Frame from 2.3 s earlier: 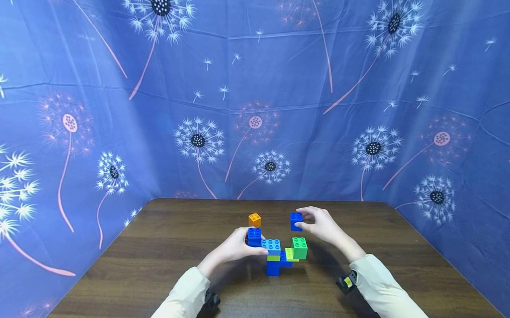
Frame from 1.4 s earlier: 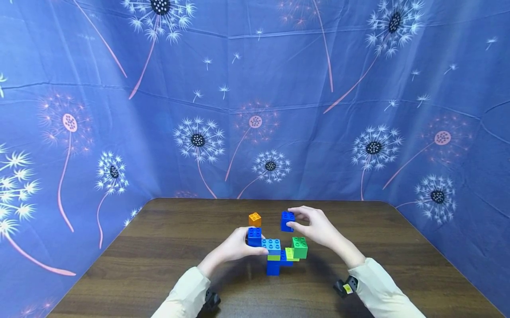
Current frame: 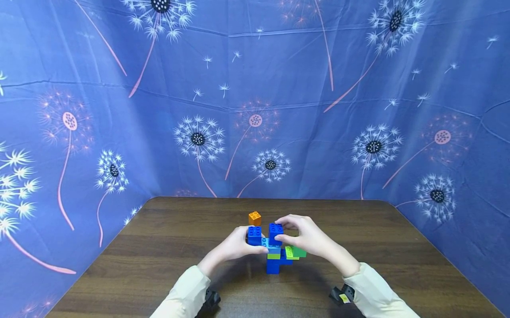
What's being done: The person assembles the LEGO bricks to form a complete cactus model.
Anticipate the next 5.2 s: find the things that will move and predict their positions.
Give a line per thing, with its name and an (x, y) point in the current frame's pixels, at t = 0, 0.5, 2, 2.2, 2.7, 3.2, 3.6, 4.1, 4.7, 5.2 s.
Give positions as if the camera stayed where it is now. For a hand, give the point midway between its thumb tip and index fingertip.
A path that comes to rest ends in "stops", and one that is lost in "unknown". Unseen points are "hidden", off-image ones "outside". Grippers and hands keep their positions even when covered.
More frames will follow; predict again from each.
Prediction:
dark blue square LEGO brick: (276, 234) (274, 236) (273, 238) (272, 236) (273, 236) (271, 237) (270, 237) (270, 238) stops
right hand: (280, 233) (278, 235) (277, 238) (276, 237) (277, 237) (279, 228) (281, 220) (277, 219) (272, 219) (266, 219)

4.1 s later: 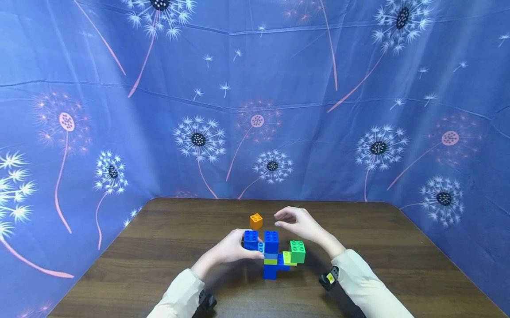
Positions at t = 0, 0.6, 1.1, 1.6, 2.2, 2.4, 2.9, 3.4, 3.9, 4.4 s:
orange square LEGO brick: (256, 221) (256, 221) (256, 221) (257, 221) (259, 223) (259, 223) (267, 225) (272, 226) (281, 223) (289, 220)
right hand: (280, 222) (274, 222) (268, 221) (263, 220) (263, 223) (263, 224) (270, 226) (277, 228) (285, 223) (294, 219)

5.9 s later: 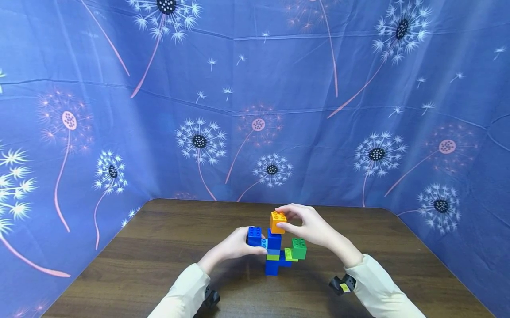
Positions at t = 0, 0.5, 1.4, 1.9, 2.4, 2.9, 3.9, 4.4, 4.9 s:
right hand: (281, 220) (279, 225) (279, 225) (279, 226) (280, 227) (279, 227) (280, 229) (290, 237) (299, 253)

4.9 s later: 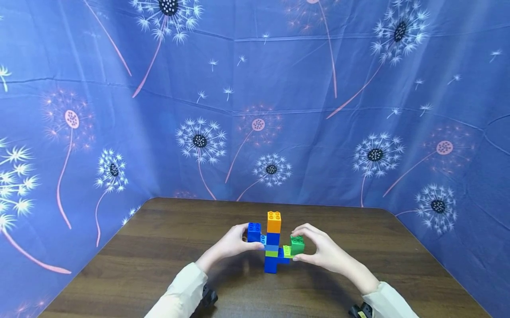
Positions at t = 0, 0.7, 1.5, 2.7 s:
dark blue square LEGO brick: (273, 238) (272, 227) (270, 226) (271, 234)
orange square LEGO brick: (274, 222) (272, 212) (269, 211) (270, 221)
left hand: (265, 243) (264, 231) (260, 226) (261, 239)

